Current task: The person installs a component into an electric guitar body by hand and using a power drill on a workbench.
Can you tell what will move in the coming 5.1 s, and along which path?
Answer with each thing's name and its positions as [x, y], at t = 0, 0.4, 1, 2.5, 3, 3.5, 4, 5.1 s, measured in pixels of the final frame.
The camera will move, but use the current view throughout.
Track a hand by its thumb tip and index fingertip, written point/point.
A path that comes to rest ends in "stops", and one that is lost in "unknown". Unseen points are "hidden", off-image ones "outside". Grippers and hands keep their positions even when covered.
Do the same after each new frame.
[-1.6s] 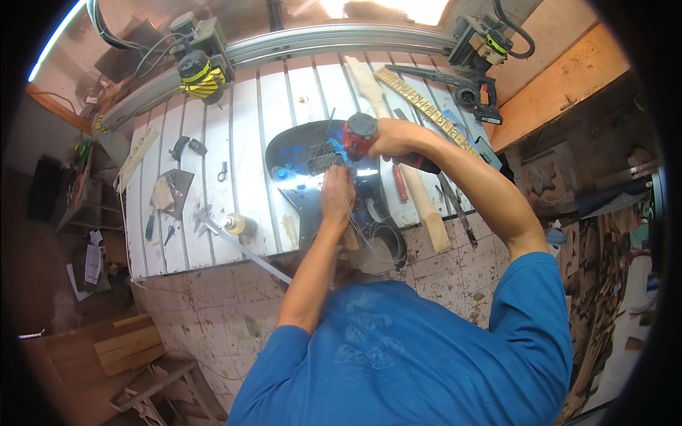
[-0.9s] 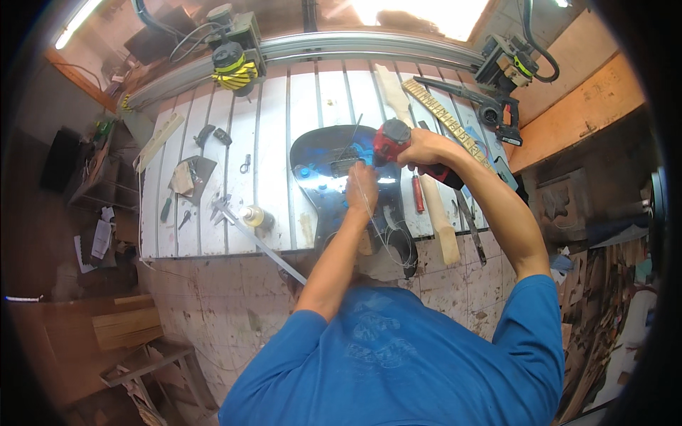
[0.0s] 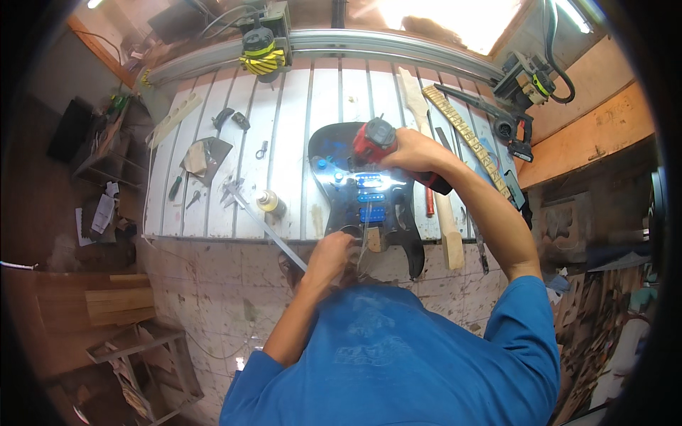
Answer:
red and black cordless drill: [382, 147] [375, 149] [370, 148] [364, 148] [361, 148] [365, 152] [364, 148] [336, 129]
left hand: [350, 242]/[353, 236] [309, 218]/[315, 224] [334, 181]/[330, 182] [344, 178]/[343, 174] [333, 162]/[334, 160] [346, 177]/[344, 169] [346, 175]/[344, 171] [318, 184]/[326, 188]
right hand: [386, 167]/[392, 160] [378, 168]/[386, 163] [372, 168]/[383, 166] [371, 167]/[381, 169] [371, 168]/[379, 168] [374, 170]/[383, 169] [372, 170]/[382, 168] [342, 150]/[348, 147]

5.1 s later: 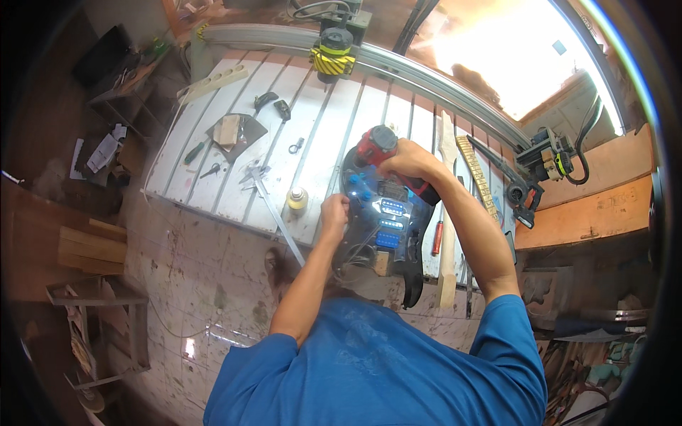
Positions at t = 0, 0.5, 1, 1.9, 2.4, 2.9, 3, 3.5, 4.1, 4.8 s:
red and black cordless drill: [384, 151] [382, 152] [376, 151] [371, 154] [374, 146] [374, 146] [374, 146] [371, 146] [380, 145] [382, 166]
left hand: [341, 195]/[347, 202] [359, 194]/[345, 211] [358, 195]/[347, 210] [358, 194]/[346, 211] [358, 195]/[346, 211] [350, 192]/[347, 207] [343, 187]/[345, 200] [350, 172]/[349, 168] [358, 168]/[355, 167] [340, 198]/[344, 199]
right hand: [383, 173]/[388, 171] [379, 171]/[386, 173] [377, 173]/[387, 174] [375, 176]/[383, 171] [375, 167]/[385, 170] [381, 169]/[387, 171] [382, 169]/[387, 171] [379, 168]/[386, 168] [386, 166]/[388, 160] [386, 190]/[391, 183]

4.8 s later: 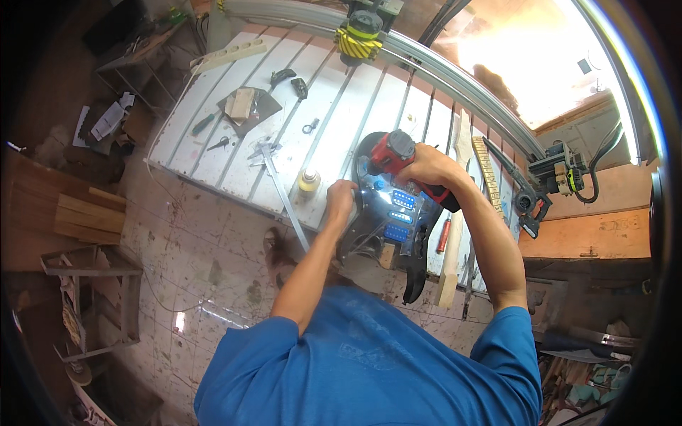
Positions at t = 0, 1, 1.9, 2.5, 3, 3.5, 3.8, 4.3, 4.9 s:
red and black cordless drill: [400, 157] [395, 159] [391, 158] [388, 157] [388, 158] [394, 163] [402, 183] [399, 187] [391, 187]
left hand: [350, 184]/[354, 186] [363, 188]/[361, 178] [363, 188]/[358, 176] [363, 181]/[360, 176] [363, 179]/[359, 175] [364, 180]/[360, 175] [349, 177]/[351, 178] [354, 198]/[349, 204] [364, 204]/[361, 198]
right hand: [401, 182]/[406, 175] [397, 183]/[407, 178] [396, 179]/[400, 177] [395, 178]/[399, 177] [395, 182]/[399, 177] [401, 187]/[407, 182] [406, 210]/[412, 205] [403, 215]/[411, 212] [398, 212]/[405, 210]

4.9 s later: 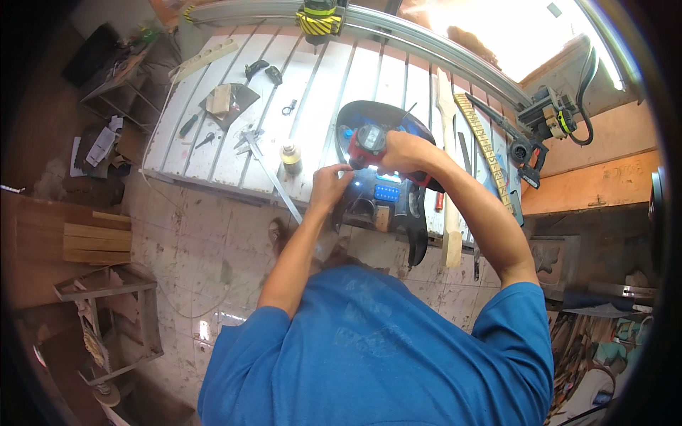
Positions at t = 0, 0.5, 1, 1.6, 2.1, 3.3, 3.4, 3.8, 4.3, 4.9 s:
red and black cordless drill: [373, 148] [370, 146] [371, 144] [364, 144] [374, 147] [364, 175] [360, 178] [354, 178] [351, 179] [348, 175]
left hand: [353, 173]/[349, 168] [352, 175]/[348, 170] [351, 175]/[348, 170] [353, 173]/[347, 169] [350, 171]/[346, 165] [335, 196]/[324, 214] [336, 198]/[325, 219] [338, 203]/[325, 223] [343, 202]/[337, 195] [343, 201]/[335, 194]
right hand: [384, 171]/[392, 169] [384, 167]/[391, 168] [385, 168]/[391, 168] [383, 168]/[388, 165] [390, 174]/[397, 171] [379, 198]/[386, 190] [377, 200]/[384, 192] stops

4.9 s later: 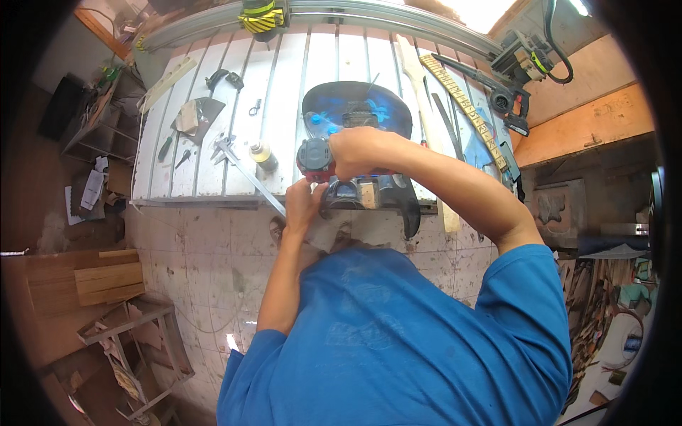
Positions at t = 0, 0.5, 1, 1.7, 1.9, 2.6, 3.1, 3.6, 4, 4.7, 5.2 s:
red and black cordless drill: [319, 160] [323, 159] [363, 177] [348, 188] [339, 190] [334, 198] [335, 196] [337, 190] [345, 186] [365, 173] [459, 141]
left hand: [326, 186]/[317, 181] [325, 184]/[315, 180] [286, 184]/[289, 187] [313, 193]/[316, 214] [317, 202]/[317, 216] [323, 210]/[322, 220] [304, 192]/[312, 217] [321, 208]/[319, 216] [305, 212]/[313, 217] [301, 198]/[304, 218] [245, 244]/[246, 264]
right hand: [351, 173]/[354, 169] [354, 175]/[353, 166] [374, 201]/[364, 180] [365, 207]/[375, 198] [356, 209]/[363, 199] [359, 205]/[357, 198] [363, 202]/[358, 192] [361, 200]/[365, 191] [364, 201]/[372, 188] [376, 199]/[371, 181] [453, 161]/[453, 146]

